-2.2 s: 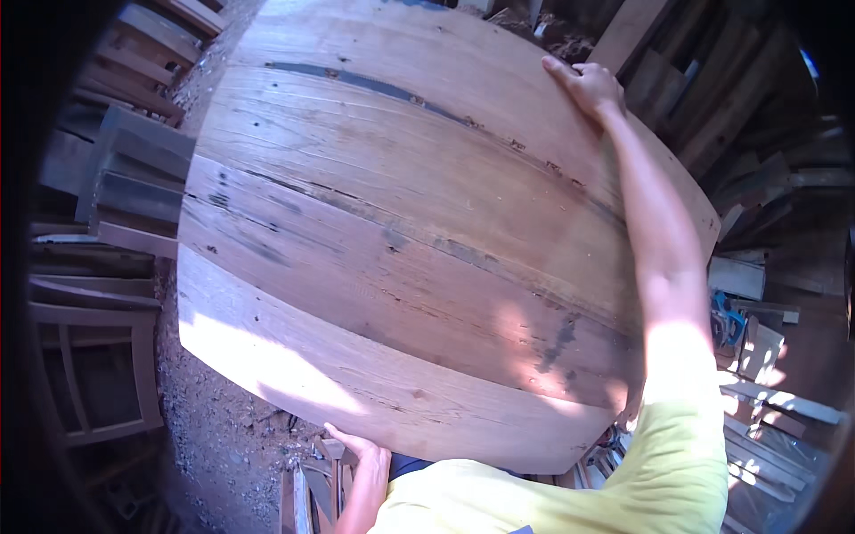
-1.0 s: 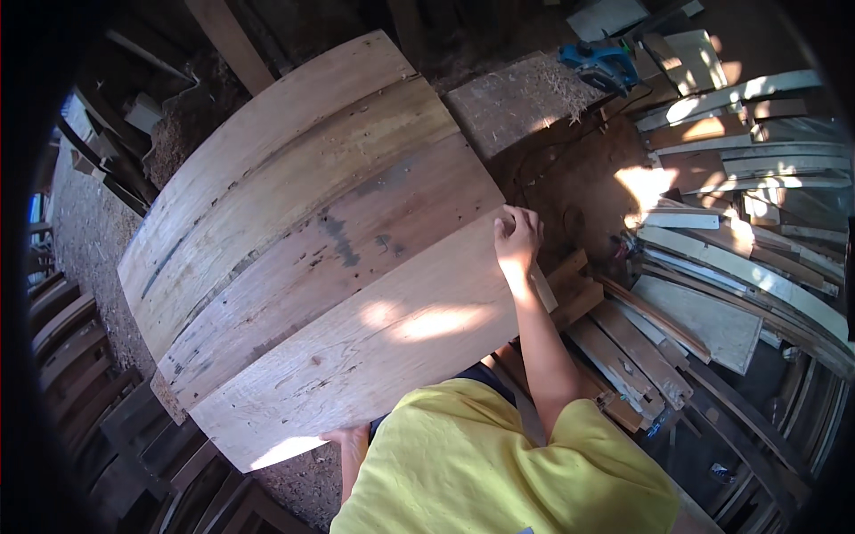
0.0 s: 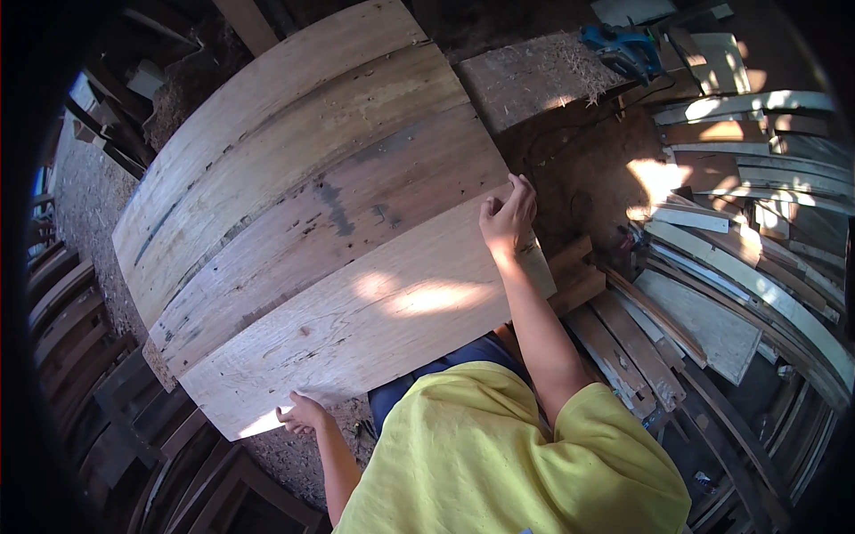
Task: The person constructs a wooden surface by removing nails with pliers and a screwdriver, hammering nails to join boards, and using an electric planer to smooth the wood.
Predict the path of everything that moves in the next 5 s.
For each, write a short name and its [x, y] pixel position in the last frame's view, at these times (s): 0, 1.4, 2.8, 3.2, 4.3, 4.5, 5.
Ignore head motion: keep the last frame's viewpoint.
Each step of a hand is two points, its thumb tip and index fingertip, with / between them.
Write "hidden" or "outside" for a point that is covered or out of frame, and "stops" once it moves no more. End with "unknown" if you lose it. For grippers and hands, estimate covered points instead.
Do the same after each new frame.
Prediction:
wooden plank panel: [314, 198] [303, 199] [336, 183] stops
claw hammer: hidden [679, 56] [679, 56] [667, 51] [652, 141] [611, 176] [596, 186]
thin metal nail punch: hidden hidden hidden [633, 119] [474, 221] [478, 217] [479, 210]
left hand: [291, 390]/[278, 410] [337, 266]/[293, 285] [676, 94]/[673, 78] [638, 129]/[631, 132] [471, 233]/[467, 231] [478, 232]/[472, 227] [487, 224]/[481, 221]
right hand: [494, 199]/[511, 176] [503, 162]/[509, 150] [681, 81]/[680, 80] [674, 68]/[678, 63] [645, 148]/[643, 141] [601, 198]/[599, 190] [592, 204]/[588, 197]

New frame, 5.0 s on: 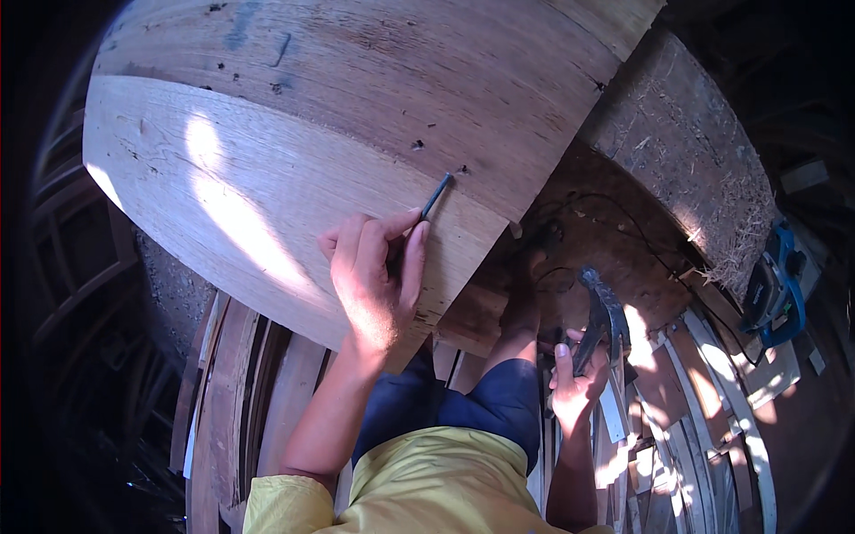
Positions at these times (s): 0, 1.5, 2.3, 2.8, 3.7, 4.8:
claw hammer: [590, 340] [536, 240] [626, 271] [572, 281] [516, 251] [676, 339]
thin metal nail punch: [434, 198] [456, 189] [423, 162] [446, 179] [439, 181] hidden
left hand: [421, 227]/[413, 216] [454, 216]/[441, 221] [402, 190]/[394, 200] [427, 195]/[417, 196] [428, 181]/[407, 183] [460, 159]/[426, 172]
right hand: [561, 347]/[570, 334] [535, 263]/[538, 199] [619, 296]/[647, 238] [565, 309]/[587, 254] [519, 275]/[527, 214] [667, 353]/[686, 313]

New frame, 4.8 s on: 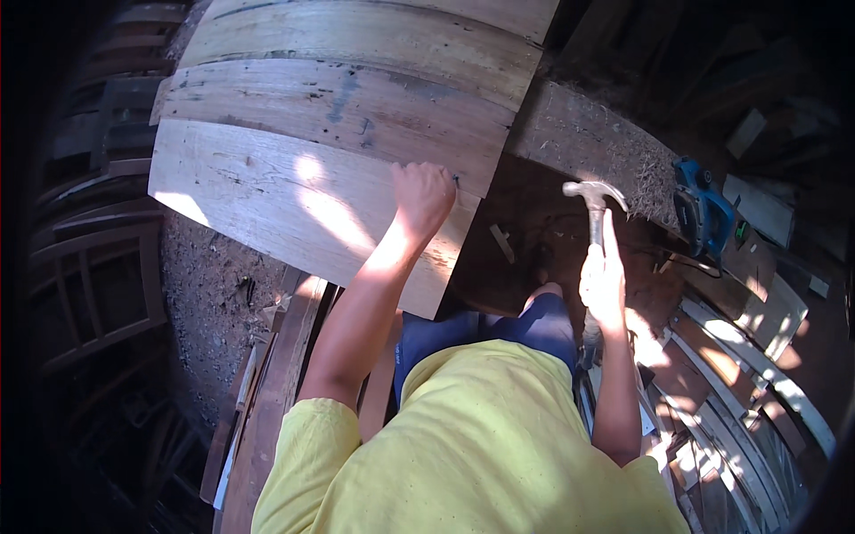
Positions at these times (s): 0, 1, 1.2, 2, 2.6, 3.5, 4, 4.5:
wooden plank panel: [354, 73] [354, 73] [354, 73] [354, 73] [354, 73] [354, 73] [354, 73] [331, 95]
claw hammer: [596, 238] [754, 293] [758, 294] [758, 271] [751, 260] [753, 267] [762, 262] [762, 262]
left hand: [449, 175]/[434, 186] [721, 301]/[710, 297] [692, 282]/[683, 270] [483, 316]/[477, 316] [508, 293]/[504, 290] [502, 315]/[494, 313] [434, 308]/[429, 309] [388, 275]/[393, 274]
right hand: [593, 247]/[598, 223] [727, 282]/[724, 275] [739, 278]/[739, 278] [748, 270]/[755, 265] [739, 262]/[744, 259] [741, 256]/[742, 256] [616, 212]/[608, 199] [483, 161]/[488, 169]

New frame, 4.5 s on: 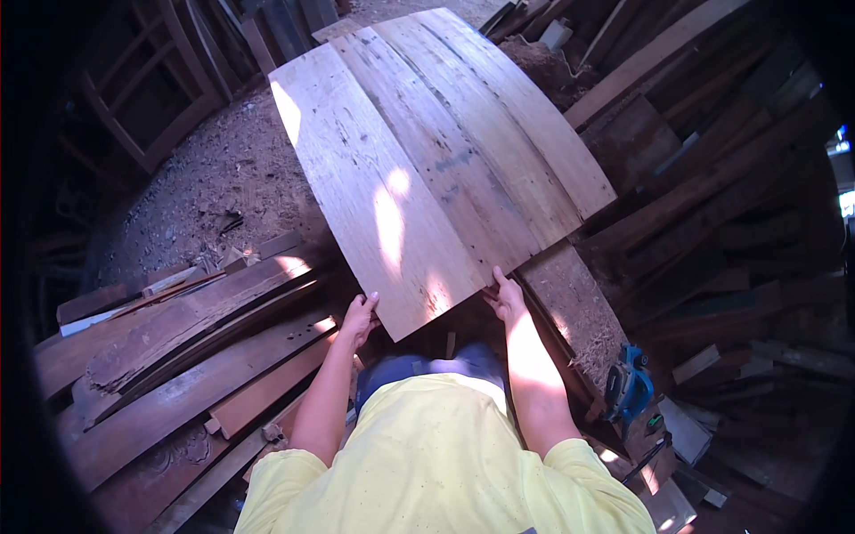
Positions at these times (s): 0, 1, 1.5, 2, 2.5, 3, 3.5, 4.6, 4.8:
left hand: [377, 291]/[378, 295] [371, 317]/[370, 322] [365, 316]/[365, 321] [361, 315]/[361, 320] [366, 305]/[366, 306] stops
right hand: [495, 265]/[492, 274] [495, 289]/[484, 286] [517, 292]/[483, 281] [482, 287]/[471, 286] [471, 280]/[460, 280] [467, 281]/[458, 281] [469, 279]/[455, 277] [575, 285]/[575, 274] [599, 276]/[600, 258]

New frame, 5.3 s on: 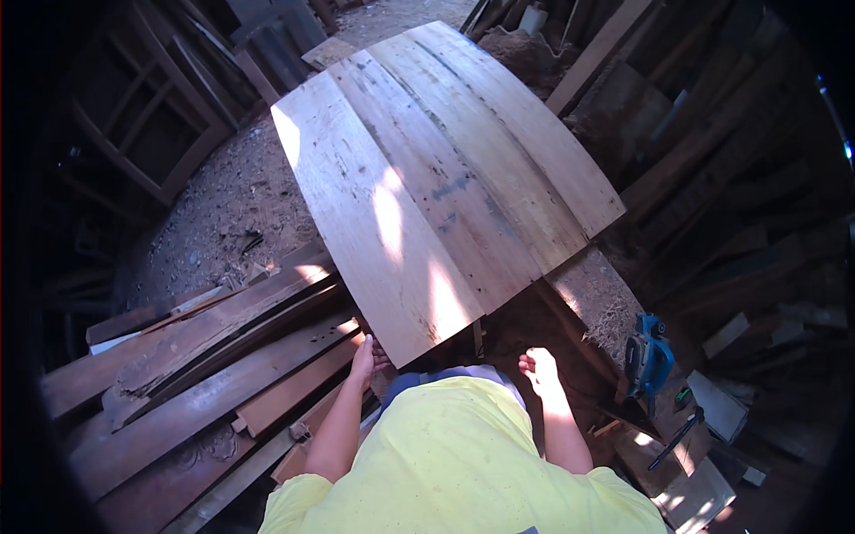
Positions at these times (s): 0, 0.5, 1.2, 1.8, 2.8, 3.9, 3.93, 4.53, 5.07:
wooden plank panel: [448, 174] [448, 174] [446, 164] [435, 162] [452, 154] outside outside outside outside
left hand: [370, 335]/[382, 341] [379, 386]/[372, 387] [395, 335]/[396, 336] [381, 345]/[383, 350] [241, 316]/[236, 295] outside/[213, 5] outside [191, 68]/[185, 69] [196, 40]/[206, 32]
right hand: [531, 351]/[529, 352] [595, 313]/[587, 312] [515, 277]/[515, 279] [521, 290]/[514, 293] [530, 254]/[545, 221] unknown

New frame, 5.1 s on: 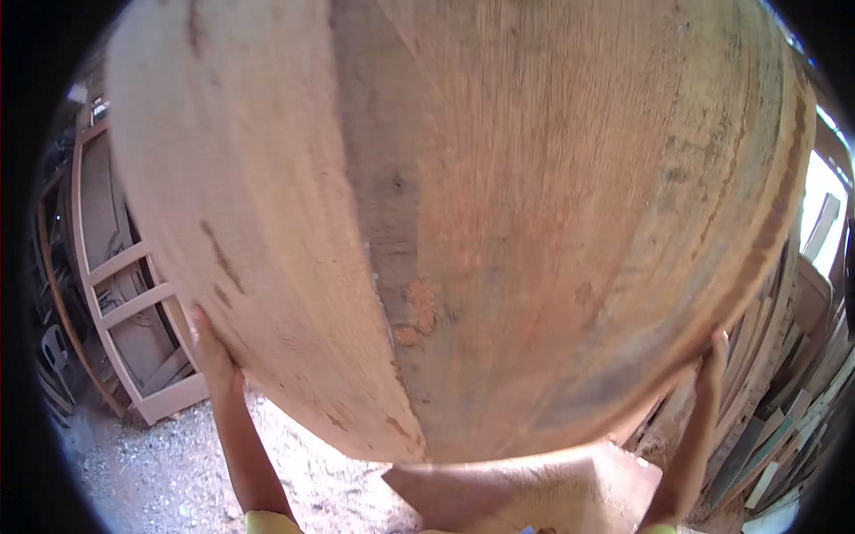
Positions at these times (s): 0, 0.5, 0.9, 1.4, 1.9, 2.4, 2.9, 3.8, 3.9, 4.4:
wooden plank panel: [488, 227] [576, 296] [591, 450] [540, 477] [528, 477] [538, 485] [562, 492] [570, 505] stops
left hand: [192, 307]/[209, 292] [322, 359]/[361, 355] [383, 504]/[415, 501] outside outside [347, 482]/[330, 468] [383, 451]/[361, 444] [410, 470]/[391, 453] [403, 468]/[384, 451] [428, 470]/[430, 448]

